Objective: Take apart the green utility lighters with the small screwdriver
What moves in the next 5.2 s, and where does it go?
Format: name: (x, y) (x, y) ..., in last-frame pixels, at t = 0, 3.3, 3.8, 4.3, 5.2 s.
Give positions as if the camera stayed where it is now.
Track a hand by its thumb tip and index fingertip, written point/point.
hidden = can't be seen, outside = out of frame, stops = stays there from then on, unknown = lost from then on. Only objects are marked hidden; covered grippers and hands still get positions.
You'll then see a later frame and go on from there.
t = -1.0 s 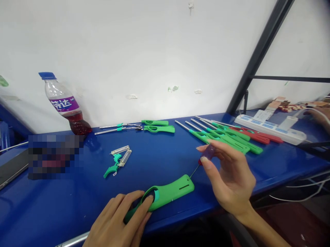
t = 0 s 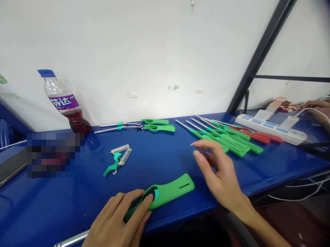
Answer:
green utility lighter: (157, 196) (155, 200) (154, 204) (154, 199) (153, 194)
small purple-handled screwdriver: (202, 152) hidden (194, 185) hidden hidden
teal lighter trigger: (156, 193) hidden (161, 197) (161, 192) (158, 187)
right hand: (198, 154)/(193, 146) (175, 212)/(177, 187) (172, 202)/(177, 189) (177, 214)/(177, 181) (171, 194)/(170, 178)

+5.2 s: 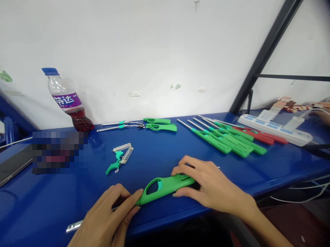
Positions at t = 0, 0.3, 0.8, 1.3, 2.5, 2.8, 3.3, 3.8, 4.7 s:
teal lighter trigger: (160, 186) (160, 185) (160, 185) (160, 186) (160, 185) (161, 182) (161, 180) stops
left hand: (134, 207)/(145, 189) (132, 209)/(142, 190) (135, 209)/(138, 194) (140, 209)/(140, 195) (140, 208)/(140, 196) (139, 209)/(138, 185) (138, 205)/(142, 199) stops
right hand: (173, 193)/(172, 178) (173, 195)/(172, 178) (174, 195)/(173, 178) (174, 195)/(173, 179) (174, 194)/(174, 178) (174, 190)/(174, 174) (175, 186)/(176, 174) (174, 185)/(177, 174) (175, 181)/(176, 173)

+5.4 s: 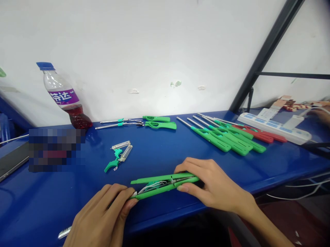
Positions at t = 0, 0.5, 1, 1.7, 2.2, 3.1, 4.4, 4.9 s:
green lighter casing half: (162, 178) (163, 177) (161, 175) (166, 176) (165, 169) (166, 160) (186, 150) (179, 148)
teal lighter trigger: (153, 183) hidden hidden (152, 165) stops
left hand: (133, 199)/(136, 197) (132, 199)/(137, 193) (135, 202)/(136, 195) (139, 201)/(139, 192) (139, 204)/(139, 193) (140, 203)/(140, 194) (140, 201)/(141, 195) (140, 201)/(140, 194)
right hand: (175, 188)/(175, 177) (174, 193)/(173, 173) (173, 183)/(176, 170) (173, 183)/(175, 171) (172, 177)/(176, 169) (171, 170)/(179, 167) (184, 154)/(184, 139) (174, 159)/(176, 145)

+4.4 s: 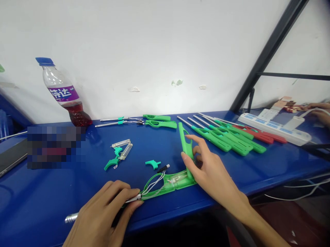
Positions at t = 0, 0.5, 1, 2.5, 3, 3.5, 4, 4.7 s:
green lighter casing half: (186, 150) (179, 147) (172, 144) (166, 146) (166, 146) (166, 146) (166, 148) (163, 148)
left hand: (140, 199)/(141, 193) (140, 199)/(140, 192) (136, 198)/(140, 194) (135, 198)/(139, 197) stops
right hand: (184, 153)/(185, 138) (174, 158)/(177, 144) (173, 155)/(169, 146) (168, 157)/(166, 150) (169, 158)/(168, 154) (170, 158)/(168, 154) (168, 158)/(164, 152) (166, 158)/(163, 149)

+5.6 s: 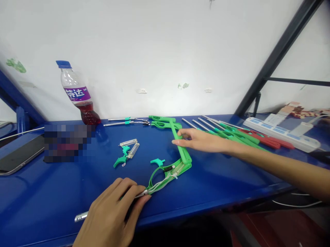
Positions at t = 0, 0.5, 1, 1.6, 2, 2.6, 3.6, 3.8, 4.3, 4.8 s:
small purple-handled screwdriver: hidden (189, 140) hidden hidden hidden hidden (200, 143) (201, 139) (191, 143) (181, 140)
green lighter casing half: (180, 145) (183, 149) (184, 145) (189, 150) (187, 153) (201, 154) (202, 157) (204, 154) (186, 143) (186, 143)
right hand: (171, 143)/(181, 144) (174, 147)/(184, 144) (181, 139)/(188, 143) (198, 147)/(191, 143) (193, 158)/(179, 156) (187, 154)/(180, 144) (187, 147)/(191, 152) (189, 143)/(191, 148) (182, 149)/(182, 147) (169, 143)/(172, 146)

